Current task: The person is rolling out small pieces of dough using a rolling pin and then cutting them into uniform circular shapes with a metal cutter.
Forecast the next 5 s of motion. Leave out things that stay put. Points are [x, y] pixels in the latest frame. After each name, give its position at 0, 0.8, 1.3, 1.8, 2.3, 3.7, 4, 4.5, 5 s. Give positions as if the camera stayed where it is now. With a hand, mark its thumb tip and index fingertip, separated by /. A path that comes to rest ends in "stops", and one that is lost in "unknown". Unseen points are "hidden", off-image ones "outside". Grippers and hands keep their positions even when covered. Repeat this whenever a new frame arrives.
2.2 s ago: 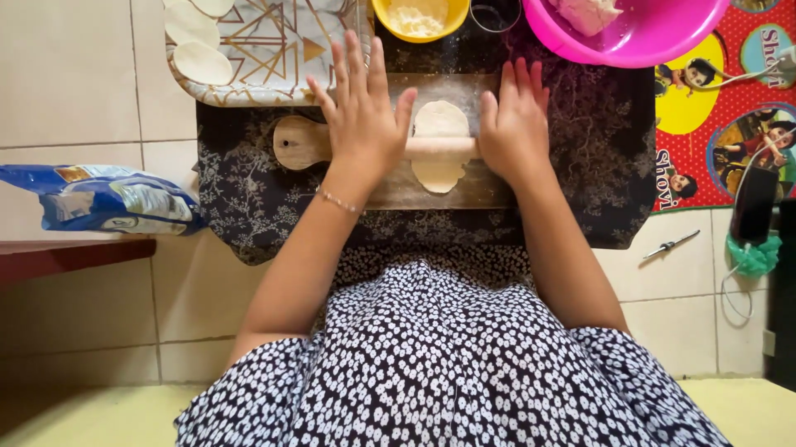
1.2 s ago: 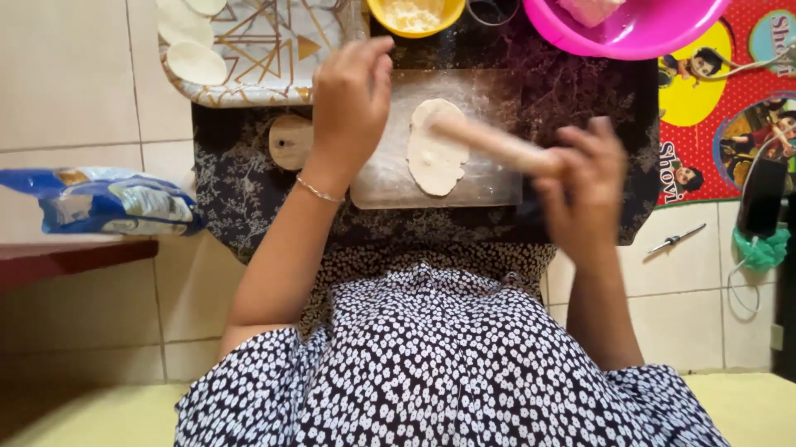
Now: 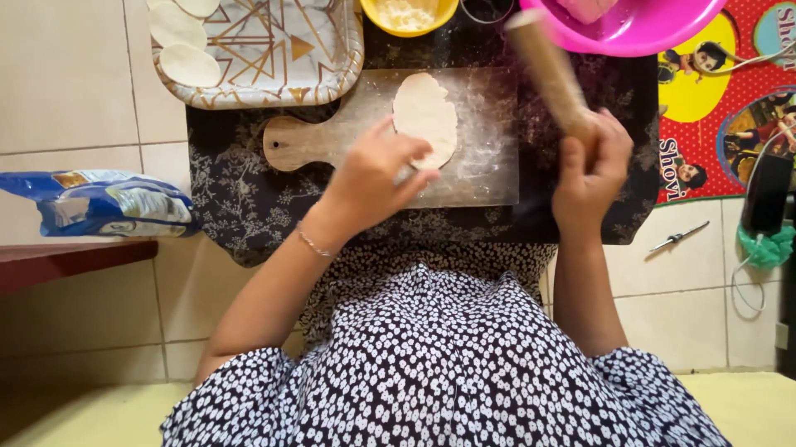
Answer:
wooden rolling pin: [556, 81] [424, 124] [428, 141] [431, 142] [432, 137] [440, 174] [430, 110] [428, 113] [430, 119]
left hand: [433, 170]/[428, 149] [387, 50]/[358, 4] [390, 94]/[361, 38] [390, 92]/[355, 39] [393, 86]/[358, 31] [396, 172]/[370, 117] [383, 94]/[349, 44] [391, 51]/[350, 8] [398, 84]/[366, 30]
right hand: [564, 140]/[582, 120] [465, 81]/[483, 48] [472, 116]/[480, 74] [472, 110]/[484, 74] [472, 100]/[488, 67] [492, 164]/[503, 121] [484, 94]/[497, 59] [480, 87]/[492, 32] [472, 90]/[498, 48]

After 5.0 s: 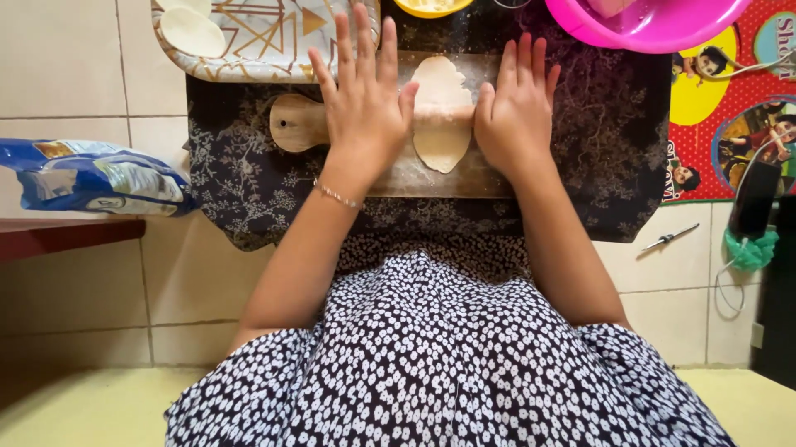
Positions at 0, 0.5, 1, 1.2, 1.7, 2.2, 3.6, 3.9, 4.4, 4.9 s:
wooden rolling pin: [442, 114] [441, 127] [438, 159] [438, 171] [440, 187] [548, 134] [603, 122] stops
flat oval dough sheet: [440, 114] [440, 114] [440, 114] [440, 114] [440, 114] [440, 114] [446, 147] [445, 137] [438, 128] [444, 121]
left hand: [413, 77]/[383, 17] [413, 98]/[382, 46] [415, 157]/[386, 103] [416, 177]/[387, 123] [417, 212]/[395, 158] [421, 100]/[423, 80] [440, 90]/[441, 88] [433, 155]/[426, 129] [446, 192]/[436, 173] [435, 133]/[430, 136]
right hand: [486, 86]/[515, 44] [485, 103]/[505, 64] [483, 153]/[494, 111] [477, 169]/[490, 128] [474, 193]/[482, 163] [570, 190]/[588, 170] [468, 149]/[486, 144] [470, 150]/[479, 148] [451, 163]/[452, 156] [471, 164]/[476, 125]

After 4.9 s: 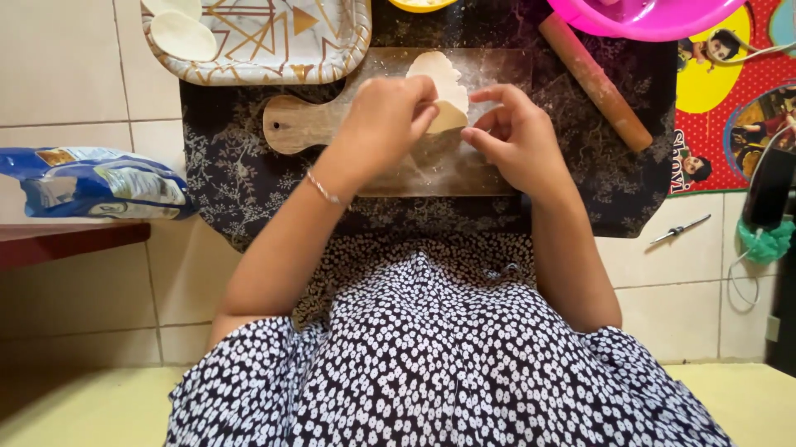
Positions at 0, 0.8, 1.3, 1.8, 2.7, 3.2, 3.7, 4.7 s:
flat oval dough sheet: [440, 96] [442, 74] [424, 26] hidden hidden hidden hidden [458, 147]
round metal cutter: hidden hidden outside [461, 100] [440, 144] [443, 161] [579, 57] [472, 95]
left hand: [432, 108]/[427, 112] [439, 60]/[440, 55] [439, 15]/[418, 24] outside/[394, 24] [414, 15]/outside [414, 14]/outside unknown
right hand: [467, 137]/[471, 97] [465, 78]/[468, 70] [503, 29]/outside [452, 127]/[471, 126] [428, 168]/[429, 107] [428, 181]/[427, 123] [626, 42]/[601, 8] [497, 108]/[498, 84]

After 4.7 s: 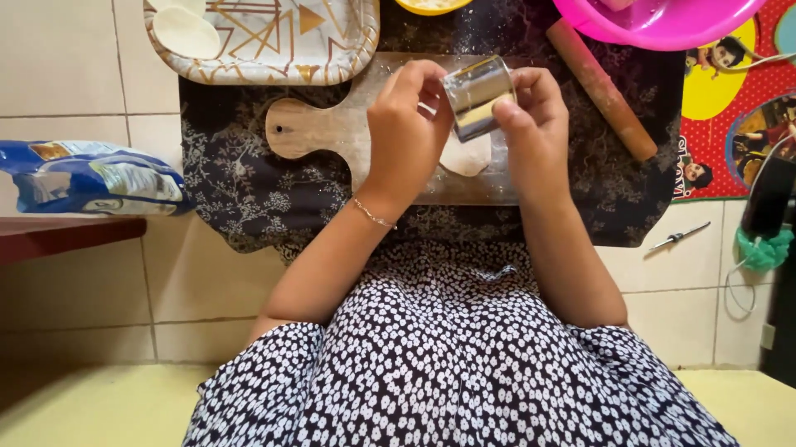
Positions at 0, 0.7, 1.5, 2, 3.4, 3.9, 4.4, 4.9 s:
wooden rolling pin: [602, 89] [602, 89] [602, 89] [602, 89] [451, 130] [453, 128] [453, 112] [455, 120]
flat oval dough sheet: [463, 149] [456, 117] stops
round metal cutter: [479, 97] [511, 26] [513, 10] stops
left hand: [457, 97]/[446, 76] [453, 136]/[454, 112] [453, 147]/[448, 127] [459, 157]/[457, 121] [414, 101]/[382, 32] [416, 95]/[380, 29] [416, 61]/outside [418, 82]/[380, 16]
right hand: [504, 111]/[506, 86] [506, 34]/[530, 11] [466, 146]/[464, 128] [492, 149]/[485, 118] [498, 109]/[524, 64] [499, 108]/[529, 64] [503, 75]/[536, 38] [502, 94]/[535, 54]

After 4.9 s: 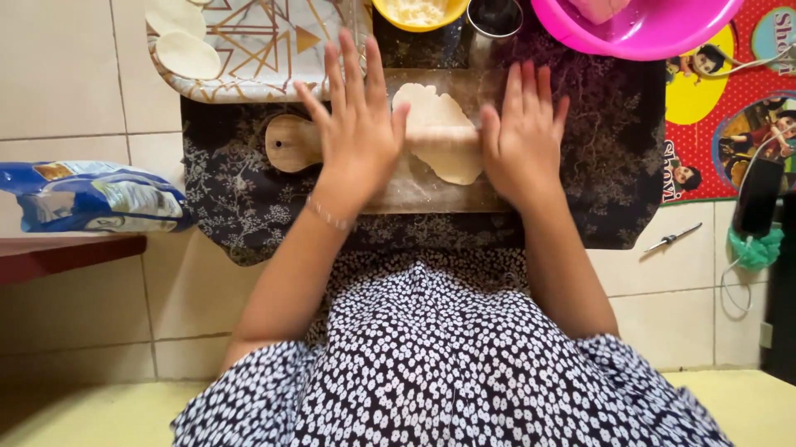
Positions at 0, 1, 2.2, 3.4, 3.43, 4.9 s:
wooden rolling pin: [443, 137] [445, 130] [454, 141] [447, 138] [440, 133] [315, 142]
round metal cutter: [493, 29] [493, 29] [493, 29] [493, 29] [493, 29] [468, 159]
left hand: [406, 100]/[366, 39] [410, 87]/[369, 25] [421, 184]/[412, 143] [388, 141]/[397, 127] [387, 136]/[394, 120] [290, 178]/[263, 155]
right hand: [488, 110]/[519, 71] [489, 99]/[525, 62] [503, 106]/[521, 72] [502, 140]/[508, 125] [495, 134]/[499, 122] [483, 183]/[482, 174]

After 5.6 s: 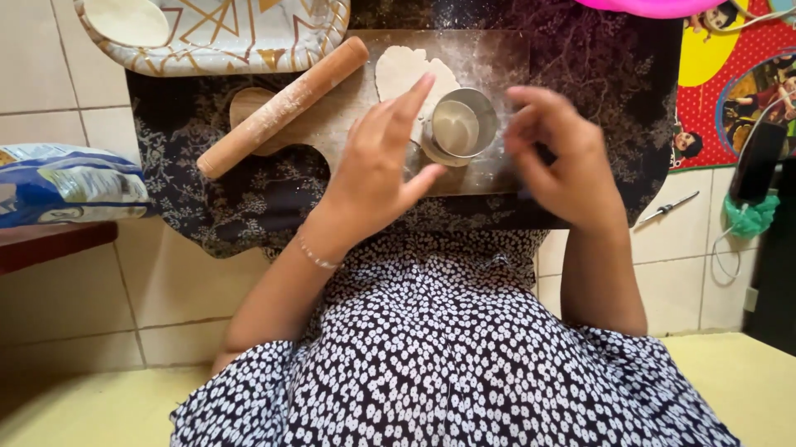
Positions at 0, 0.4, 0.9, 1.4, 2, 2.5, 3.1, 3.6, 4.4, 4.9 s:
round metal cutter: [460, 125] [453, 130] [456, 129] [458, 130] [460, 131] [448, 142] [446, 145] [452, 141] [546, 96] [516, 64]
left hand: [441, 167]/[423, 81] [450, 168]/[429, 76] [438, 165]/[424, 76] [421, 155]/[423, 85] [413, 145]/[419, 92] [385, 154]/[398, 114] [396, 160]/[401, 102] [396, 163]/[405, 105] [441, 126]/[437, 95] [449, 129]/[447, 118]
right hand: [508, 149]/[504, 94] [512, 148]/[507, 93] [513, 148]/[507, 92] [506, 145]/[504, 88] [498, 138]/[495, 79] [433, 153]/[425, 118] [431, 156]/[425, 125] [424, 168]/[447, 103] [540, 124]/[571, 63] [500, 102]/[540, 33]

